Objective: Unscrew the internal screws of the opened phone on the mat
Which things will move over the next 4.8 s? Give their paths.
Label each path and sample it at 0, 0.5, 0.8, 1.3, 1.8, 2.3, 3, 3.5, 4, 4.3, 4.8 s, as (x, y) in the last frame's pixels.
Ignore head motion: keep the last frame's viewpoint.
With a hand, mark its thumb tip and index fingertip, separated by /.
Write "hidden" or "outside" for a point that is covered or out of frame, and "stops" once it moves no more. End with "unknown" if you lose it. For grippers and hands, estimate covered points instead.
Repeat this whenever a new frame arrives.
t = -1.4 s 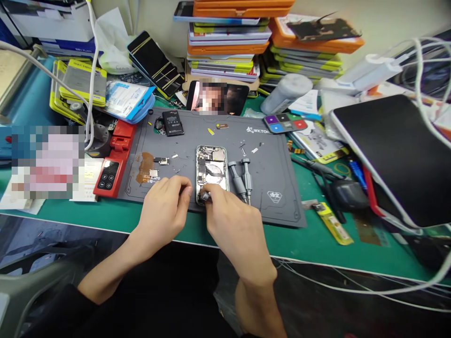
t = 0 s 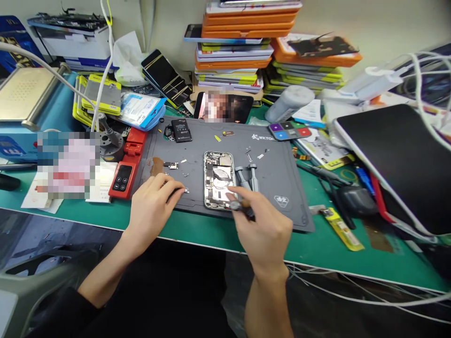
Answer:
thick gray precision screwdriver: (240, 206) (272, 212) (287, 212) (332, 209) (321, 205) (313, 203) (316, 208) (311, 205) (311, 207) (309, 208) (307, 209)
left hand: (181, 189)/(180, 189) (183, 191)/(183, 186) (184, 190)/(180, 186) (180, 189)/(177, 181) (178, 188)/(177, 179) (178, 189)/(179, 180) (168, 184)/(172, 177) (178, 187)/(178, 185) (178, 184)/(176, 186) (184, 183)/(181, 186) (189, 189)/(195, 185)
right hand: (236, 200)/(228, 192) (258, 197)/(255, 194) (267, 196)/(272, 190) (297, 206)/(396, 188) (288, 203)/(358, 187) (285, 203)/(344, 187) (284, 203)/(342, 190) (284, 200)/(336, 186) (283, 202)/(332, 186) (284, 202)/(328, 185) (279, 202)/(325, 184)

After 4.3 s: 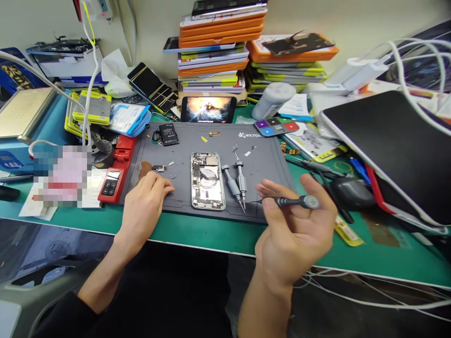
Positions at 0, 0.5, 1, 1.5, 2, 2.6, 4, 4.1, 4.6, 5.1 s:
thick gray precision screwdriver: (288, 202) (286, 203) (286, 202) (287, 201) (288, 201) (286, 201) (212, 214) stops
small black and silver phone component: (168, 191) (167, 191) (166, 191) (166, 194) (178, 202) (198, 199) stops
left hand: (170, 185)/(169, 188) (176, 190)/(182, 186) (163, 186)/(167, 180) (165, 193)/(166, 191) (181, 206)/(181, 197) (201, 201)/(198, 198) (191, 214)/(200, 204) stops
right hand: (264, 198)/(304, 178) (260, 198)/(301, 177) (258, 200)/(303, 179) (259, 197)/(304, 176) (260, 197)/(307, 176) (261, 196)/(304, 175) (215, 204)/(202, 196) stops

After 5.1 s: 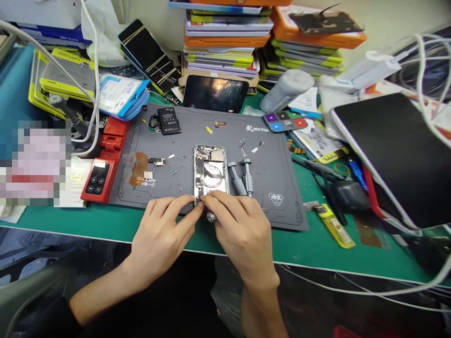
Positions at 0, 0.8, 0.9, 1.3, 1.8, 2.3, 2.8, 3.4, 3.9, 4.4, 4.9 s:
thick gray precision screwdriver: (211, 217) (212, 216) (211, 216) (211, 216) (212, 215) (320, 237) (320, 207) (304, 201) (311, 199) (308, 202) (315, 203)
left hand: (190, 215)/(202, 205) (191, 215)/(202, 205) (192, 216)/(202, 205) (192, 216)/(201, 205) (191, 216)/(202, 205) (189, 218)/(201, 206) (187, 217)/(201, 206) (170, 185)/(172, 180) (174, 184)/(179, 179) (172, 184)/(181, 184) (154, 179)/(159, 176)
right hand: (217, 204)/(204, 197) (216, 204)/(204, 197) (216, 204)/(204, 198) (216, 204)/(204, 197) (218, 203)/(204, 197) (284, 206)/(342, 186) (294, 206)/(363, 184) (277, 200)/(334, 176) (290, 202)/(338, 177) (292, 201)/(333, 181) (293, 200)/(305, 185)

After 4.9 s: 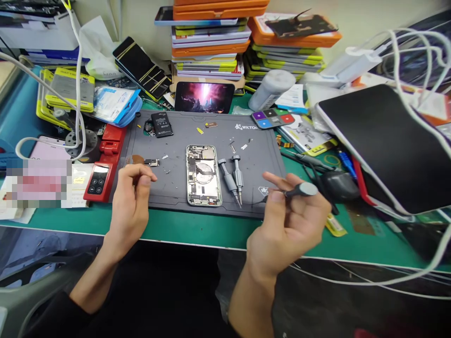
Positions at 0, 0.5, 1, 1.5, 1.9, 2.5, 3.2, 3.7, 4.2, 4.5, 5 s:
thick gray precision screwdriver: (292, 192) (293, 205) (226, 199) (222, 199) (222, 199) (220, 200) (220, 200) (220, 200) (221, 197) (222, 194) (215, 194)
left hand: (148, 178)/(152, 175) (176, 200)/(170, 210) (179, 205)/(185, 202) (181, 207)/(187, 204) (183, 210)/(189, 208) (182, 213)/(188, 212) (183, 217)/(190, 213) (183, 217)/(189, 216) (178, 204)/(181, 207) (176, 203)/(177, 210) (175, 202)/(174, 213)
right hand: (274, 191)/(284, 176) (294, 199)/(284, 191) (233, 195)/(241, 176) (228, 196)/(235, 176) (230, 195)/(235, 175) (228, 195)/(230, 174) stops

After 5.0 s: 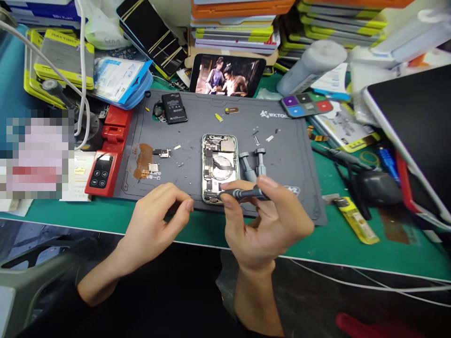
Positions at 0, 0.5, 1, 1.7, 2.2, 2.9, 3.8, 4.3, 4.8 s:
thick gray precision screwdriver: (243, 194) (241, 196) (239, 195) (283, 162) (272, 163) (253, 165) stops
slim gray precision screwdriver: (261, 164) (261, 164) (261, 164) (261, 164) (275, 171) (236, 192) hidden hidden hidden
left hand: (189, 200)/(188, 213) (189, 200)/(188, 212) (190, 199)/(188, 211) (187, 197)/(186, 209) (187, 199)/(186, 211) (182, 197)/(179, 214) (197, 211)/(205, 205) (194, 209)/(204, 205) (195, 208)/(205, 202)
right hand: (219, 198)/(265, 178) (232, 199)/(266, 187) (240, 198)/(266, 185) (281, 164)/(296, 145) (255, 164)/(258, 166) (220, 182)/(233, 159) (230, 189)/(266, 153) (229, 189)/(263, 153) (226, 189)/(258, 157)

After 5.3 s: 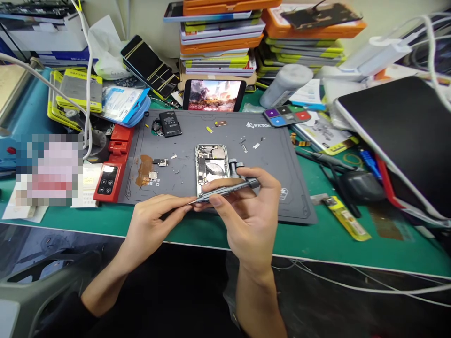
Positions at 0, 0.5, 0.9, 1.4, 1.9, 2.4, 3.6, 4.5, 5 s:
slim gray precision screwdriver: (225, 190) (236, 193) (251, 190) (237, 185) (231, 186) (230, 191) (250, 191) (243, 194) (245, 193)
left hand: (188, 207)/(196, 202) (194, 212)/(197, 193) (190, 206)/(198, 203) (191, 207)/(198, 205) (191, 207)/(197, 205) (181, 196)/(184, 193) (199, 206)/(196, 211) (198, 205)/(201, 203) (200, 207)/(202, 203)
right hand: (211, 196)/(237, 175) (230, 196)/(262, 169) (227, 193)/(274, 172) (217, 194)/(249, 173) (226, 190)/(244, 169) (233, 192)/(242, 175) (247, 198)/(283, 166) (237, 199)/(270, 172) (241, 197)/(269, 173)

